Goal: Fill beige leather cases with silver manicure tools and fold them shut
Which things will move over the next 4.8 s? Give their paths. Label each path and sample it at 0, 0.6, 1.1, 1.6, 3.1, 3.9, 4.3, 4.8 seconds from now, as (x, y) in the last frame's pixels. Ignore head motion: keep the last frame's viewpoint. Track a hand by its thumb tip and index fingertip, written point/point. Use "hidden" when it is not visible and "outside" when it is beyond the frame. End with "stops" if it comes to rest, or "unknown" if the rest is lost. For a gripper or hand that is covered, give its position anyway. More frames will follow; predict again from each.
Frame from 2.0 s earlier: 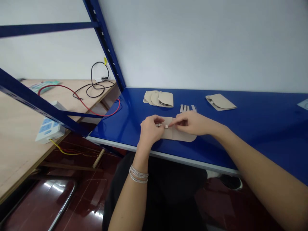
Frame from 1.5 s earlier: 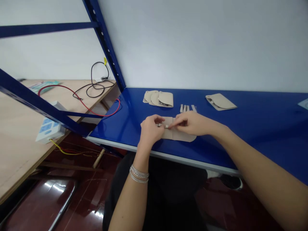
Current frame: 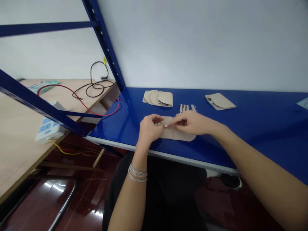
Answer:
beige leather case: (173, 130) (173, 128) (172, 126) (171, 127) (174, 128) (180, 128) (176, 128) (171, 124)
large silver nail clipper: (188, 108) (188, 108) (188, 108) (186, 111) hidden hidden hidden (193, 99)
left hand: (163, 124)/(163, 121) (156, 123)/(158, 119) (162, 122)/(160, 121) (165, 124)/(162, 120) (171, 125)/(166, 118) (170, 119)/(169, 116) (170, 121)/(166, 115) (167, 119)/(159, 111)
right hand: (177, 127)/(168, 128) (185, 108)/(181, 107) (194, 105)/(194, 103) (185, 107)/(187, 106) (171, 118)/(173, 115) (174, 108)/(178, 109) (173, 109)/(177, 110) (185, 101)/(193, 96)

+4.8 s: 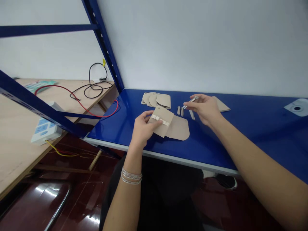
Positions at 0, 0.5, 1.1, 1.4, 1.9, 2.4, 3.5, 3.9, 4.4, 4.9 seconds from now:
beige leather case: (169, 126) (173, 125) (169, 119) (170, 119) (170, 120) (172, 124) (176, 127) (176, 127) (173, 134) (172, 134)
large silver nail clipper: (191, 103) (179, 109) (178, 115) (176, 116) (176, 114) (178, 109) (174, 111) (180, 106) (190, 103) (187, 111)
left hand: (165, 121)/(158, 113) (170, 126)/(168, 118) (167, 117)/(164, 113) (169, 117)/(162, 112) (172, 120)/(164, 109) (170, 122)/(163, 113) (171, 120)/(169, 115) (168, 122)/(166, 116) (166, 127)/(165, 120) (165, 127)/(164, 120)
right hand: (183, 103)/(190, 99) (176, 113)/(178, 107) (174, 119)/(171, 116) (170, 120)/(171, 120) (170, 115)/(172, 119) (172, 113)/(173, 108) (171, 116)/(172, 113) (176, 108)/(178, 108) (182, 104)/(193, 106) (180, 112)/(188, 109)

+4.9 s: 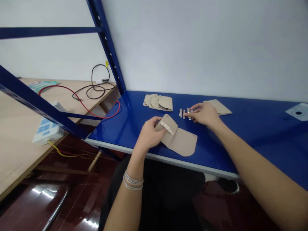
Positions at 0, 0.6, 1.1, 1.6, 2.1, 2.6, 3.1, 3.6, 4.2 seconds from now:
silver nail clipper: (180, 113) (180, 113) (181, 112) (177, 112) (172, 118) (172, 119) (171, 119) stops
left hand: (168, 129)/(167, 122) (168, 129)/(166, 122) (168, 128)/(166, 121) (165, 123)/(166, 122) (169, 121)/(167, 124) (168, 121)/(167, 124) stops
right hand: (182, 115)/(190, 111) (183, 115)/(190, 116) (177, 114)/(179, 109) (174, 114)/(180, 110) (174, 116)/(173, 117) (174, 117)/(172, 118) (173, 117)/(171, 119) (171, 116)/(170, 119) (171, 117)/(169, 120)

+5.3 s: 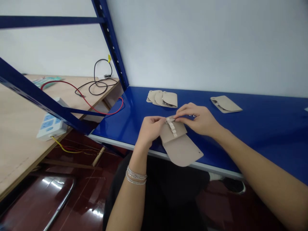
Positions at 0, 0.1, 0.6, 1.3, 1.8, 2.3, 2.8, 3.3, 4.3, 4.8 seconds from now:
beige leather case: (177, 138) (177, 142) (178, 141) (177, 140) (182, 128) (187, 127) (187, 127) (187, 129) stops
silver nail clipper: (172, 119) (169, 122) (170, 121) (168, 123) (164, 122) (170, 123) (171, 121) (173, 120) (172, 123) (172, 125)
silver nail clipper: hidden hidden hidden (191, 109) (189, 105) (180, 111) (181, 113) (181, 115) (178, 116) (178, 118)
left hand: (168, 119)/(170, 122) (168, 120)/(171, 123) (169, 119)/(172, 121) (175, 121)/(168, 124) (172, 120)/(164, 116) (179, 123)/(173, 116) (177, 122)/(172, 113) (178, 123)/(174, 113) (181, 126)/(173, 116) (182, 127)/(173, 116)
right hand: (177, 119)/(173, 121) (174, 120)/(171, 123) (173, 122)/(171, 123) (184, 111)/(187, 107) (184, 108)/(190, 100) (177, 114)/(177, 107) (176, 116)/(179, 106) (175, 117)/(178, 107) (174, 119)/(175, 112) (176, 121)/(176, 118)

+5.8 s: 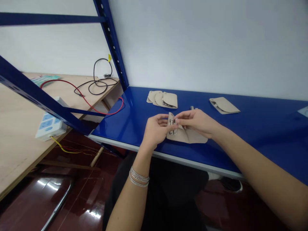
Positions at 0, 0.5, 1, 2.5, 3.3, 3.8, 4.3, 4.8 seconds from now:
beige leather case: (186, 132) (184, 129) (184, 128) (184, 131) (184, 132) (185, 134) (184, 132) (180, 126)
silver nail clipper: (171, 126) (169, 127) (167, 127) (169, 124) (169, 125) (169, 128) (167, 126) (164, 126)
silver nail clipper: (175, 127) (172, 128) (171, 129) (173, 125) (173, 128) (172, 130) (171, 127) (168, 127)
large silver nail clipper: (194, 113) (194, 113) (191, 110) (179, 118) (178, 123) (177, 126) (177, 127) (173, 127)
flat silver nail file: (193, 108) (193, 108) (193, 108) (193, 108) (193, 108) (193, 108) (197, 112) (201, 115)
right hand: (175, 122)/(174, 121) (192, 104)/(193, 106) (188, 111)/(189, 107) (174, 119)/(174, 113) (176, 126)/(175, 120) (177, 131)/(176, 122) (175, 129)/(173, 121) (197, 110)/(197, 105)

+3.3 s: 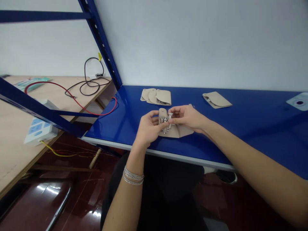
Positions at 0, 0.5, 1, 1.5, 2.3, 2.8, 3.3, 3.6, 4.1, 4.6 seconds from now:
beige leather case: (177, 128) (177, 131) (177, 129) (173, 123) (175, 124) (175, 123) (177, 126) (176, 128) (172, 123) (170, 123)
silver nail clipper: (162, 123) (161, 126) (160, 124) (156, 123) (158, 124) (157, 123) (159, 124) (159, 125) (155, 123) (153, 123)
silver nail clipper: (165, 125) (165, 127) (164, 125) (160, 124) (162, 124) (160, 124) (162, 126) (162, 127) (159, 125) (157, 124)
large silver nail clipper: (170, 120) (169, 123) (168, 124) (164, 124) (165, 125) (164, 124) (166, 126) (166, 128) (163, 126) (161, 125)
flat silver nail file: (191, 106) (191, 106) (193, 109) (194, 111) (179, 112) (175, 111) (175, 114) (171, 125) (168, 124) (165, 124)
thin silver ear pick: (197, 104) (197, 104) (197, 104) (197, 104) (197, 104) (197, 104) (197, 104) (197, 104) (196, 101) (182, 100)
left hand: (174, 124)/(166, 114) (172, 125)/(166, 116) (172, 121)/(164, 115) (170, 123)/(162, 116) (173, 123)/(164, 116) (172, 123)/(162, 115) (172, 125)/(164, 117) (171, 127)/(164, 118) (168, 124)/(160, 116) (166, 124)/(158, 116)
right hand: (168, 123)/(168, 117) (169, 128)/(169, 119) (167, 126)/(165, 118) (190, 106)/(190, 101) (181, 112)/(177, 112) (177, 100)/(178, 99) (174, 106)/(175, 105) (168, 118)/(168, 114) (192, 104)/(195, 104) (183, 100)/(181, 100)

